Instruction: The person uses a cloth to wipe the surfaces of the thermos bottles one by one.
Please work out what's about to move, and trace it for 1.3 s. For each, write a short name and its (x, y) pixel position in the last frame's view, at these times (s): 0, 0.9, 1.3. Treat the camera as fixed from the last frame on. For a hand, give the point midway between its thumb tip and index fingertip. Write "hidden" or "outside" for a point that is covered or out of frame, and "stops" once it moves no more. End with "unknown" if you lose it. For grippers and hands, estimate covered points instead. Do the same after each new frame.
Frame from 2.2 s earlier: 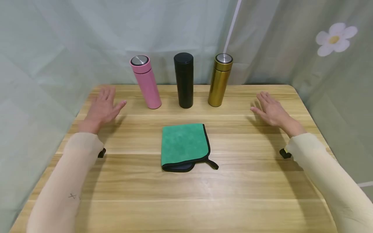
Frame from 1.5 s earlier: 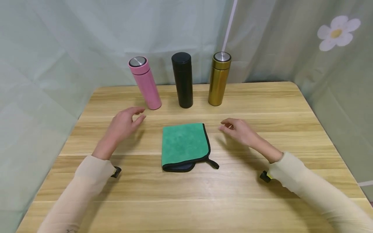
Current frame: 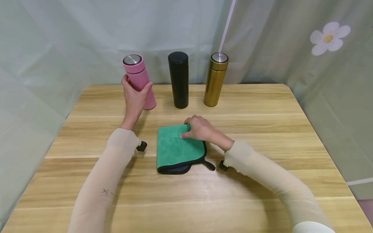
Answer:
right hand: (176, 131) (176, 135) (183, 137)

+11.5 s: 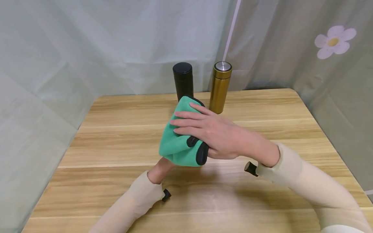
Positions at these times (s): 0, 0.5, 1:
pink thermos bottle: hidden (199, 153) (198, 141)
right hand: (183, 136) (179, 127) (179, 119)

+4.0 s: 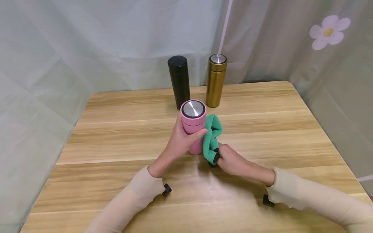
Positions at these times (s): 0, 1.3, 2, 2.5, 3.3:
pink thermos bottle: (194, 129) (191, 103) (191, 113) (191, 113) hidden
green cloth with black trim: (212, 138) (192, 131) (195, 154) (201, 143) hidden
left hand: (193, 118) (182, 100) (182, 96) (181, 97) unknown
right hand: (208, 155) (187, 140) (195, 160) (203, 149) unknown

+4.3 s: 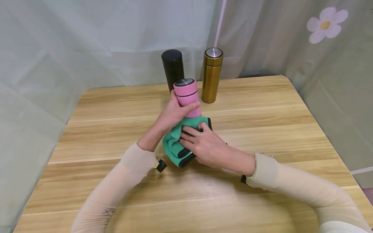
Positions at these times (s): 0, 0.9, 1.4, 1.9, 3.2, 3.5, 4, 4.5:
pink thermos bottle: (189, 107) (188, 107) (183, 108) (176, 105) (151, 102) (157, 106) (161, 111) hidden
green cloth with black trim: (184, 140) (189, 150) (189, 148) (191, 146) (217, 136) (214, 135) (221, 123) hidden
left hand: (185, 95) (184, 93) (176, 92) (163, 86) (127, 84) (131, 90) (137, 96) unknown
right hand: (181, 144) (188, 159) (188, 156) (191, 152) (213, 131) (207, 133) (214, 119) unknown

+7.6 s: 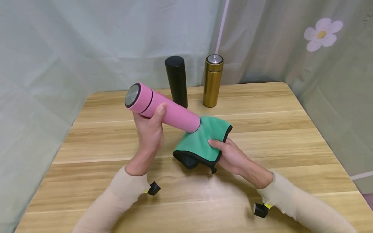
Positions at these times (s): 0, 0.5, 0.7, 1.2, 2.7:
pink thermos bottle: (164, 110) (144, 108) (132, 108) (109, 106) hidden
green cloth with black trim: (203, 142) (212, 139) (221, 136) (240, 131) hidden
left hand: (152, 98) (132, 95) (120, 94) (95, 91) unknown
right hand: (199, 138) (213, 134) (222, 132) (241, 127) unknown

